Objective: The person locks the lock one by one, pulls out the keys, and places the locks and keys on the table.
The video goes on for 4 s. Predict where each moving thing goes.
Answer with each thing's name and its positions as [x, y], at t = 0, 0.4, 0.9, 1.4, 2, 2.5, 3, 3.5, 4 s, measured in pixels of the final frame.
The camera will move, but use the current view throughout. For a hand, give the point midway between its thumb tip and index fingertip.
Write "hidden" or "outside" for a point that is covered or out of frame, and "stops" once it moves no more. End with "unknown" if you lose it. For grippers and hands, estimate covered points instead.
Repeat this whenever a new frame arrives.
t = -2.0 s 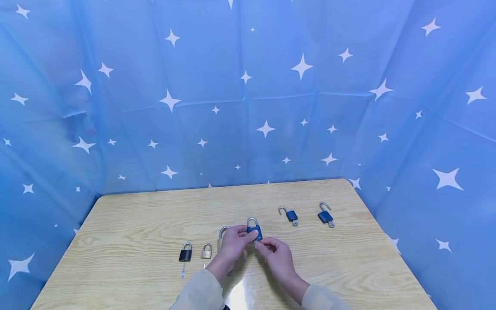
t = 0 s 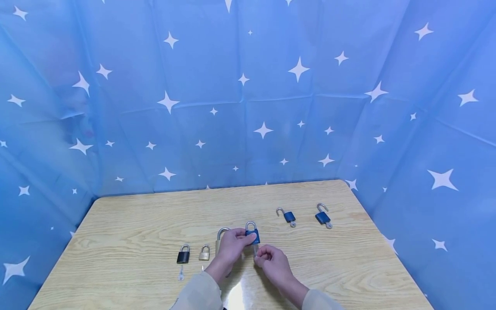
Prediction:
small silver key: [255, 252] [257, 260] [257, 263] stops
left hand: [259, 234] [258, 235] [257, 241] [256, 242] [254, 244] [253, 241] [248, 236] stops
right hand: [261, 259] [263, 266] stops

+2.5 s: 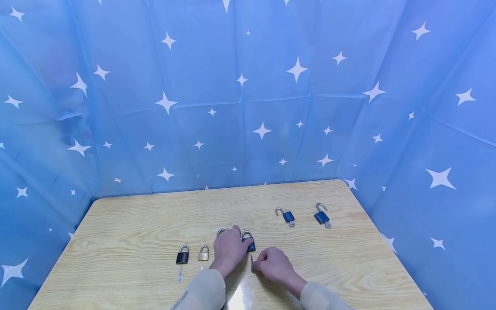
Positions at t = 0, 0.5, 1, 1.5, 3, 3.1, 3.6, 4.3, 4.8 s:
small blue padlock: [288, 216] [288, 216] [288, 216] [288, 216] [287, 215] [287, 215] [286, 217] [271, 228] [260, 235]
small silver key: [292, 224] [292, 224] [292, 224] [292, 224] hidden hidden hidden [274, 239] [266, 245]
left hand: [252, 241] [247, 237] [244, 237] [244, 237] [247, 241] [247, 241] [248, 240] [249, 224] [260, 221]
right hand: [261, 267] [260, 267] [263, 268] [264, 267] [294, 219] [294, 220] [294, 223] [279, 232] [266, 238]

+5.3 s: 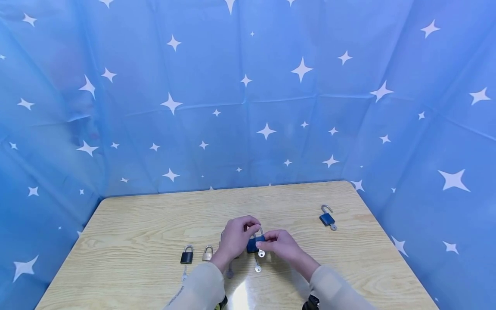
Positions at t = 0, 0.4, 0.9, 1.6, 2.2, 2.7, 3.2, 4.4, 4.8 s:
left hand: [266, 226] [268, 230] [268, 232] [268, 232] [268, 233] [267, 237] [269, 235] [274, 247] [273, 245]
right hand: [264, 244] [264, 246] [265, 245] [265, 244] [266, 247] [268, 248] [266, 245] [270, 235] [270, 235]

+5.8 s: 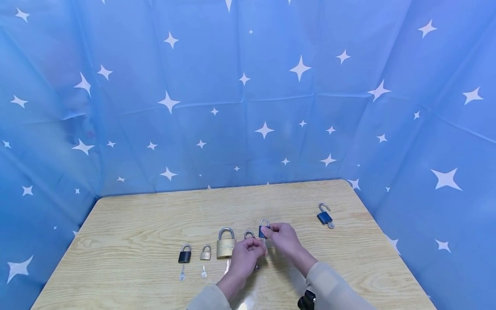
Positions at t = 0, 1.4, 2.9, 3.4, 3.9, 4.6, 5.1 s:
small blue padlock: [264, 230] [269, 241] stops
small silver key: [265, 246] [269, 259] [273, 260] stops
left hand: [272, 249] [277, 264] [280, 265] [278, 262] [278, 261] [263, 254] [254, 254]
right hand: [269, 230] [278, 243] [292, 239] [296, 238] [297, 238] [320, 218] [336, 215]

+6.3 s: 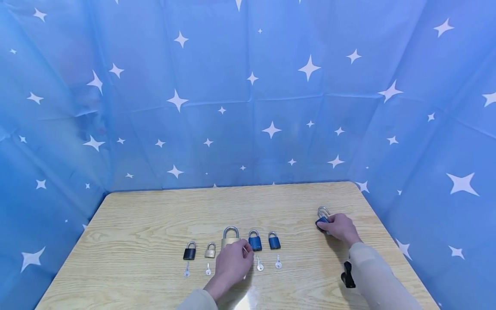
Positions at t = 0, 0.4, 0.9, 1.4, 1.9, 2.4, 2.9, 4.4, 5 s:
blue padlock: [323, 221] [310, 222] [277, 228] [262, 235] stops
small silver key: hidden [316, 234] [283, 240] [267, 249] [265, 250] [267, 250] [264, 252] stops
left hand: [259, 254] [258, 248] [260, 223] [267, 216] [267, 219] [266, 221] [269, 222] [268, 228] [267, 226]
right hand: [330, 229] [315, 226] [282, 230] [267, 238] [264, 238] stops

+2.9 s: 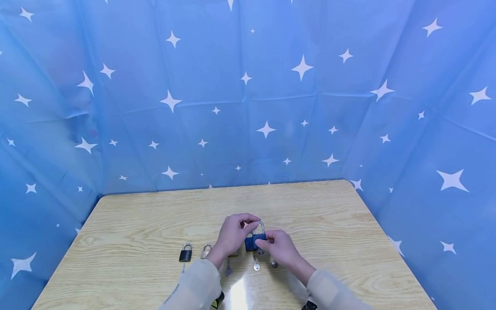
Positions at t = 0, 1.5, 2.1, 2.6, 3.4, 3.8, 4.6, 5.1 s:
blue padlock: [259, 238] [259, 239] [259, 238] [263, 234] [264, 232] [264, 232] [264, 231] [268, 230]
left hand: [265, 222] [264, 227] [263, 226] [263, 247] [271, 245] [272, 245] [275, 253] [277, 257]
right hand: [264, 244] [262, 243] [261, 242] [267, 235] [268, 233] [269, 233] [270, 232] [274, 229]

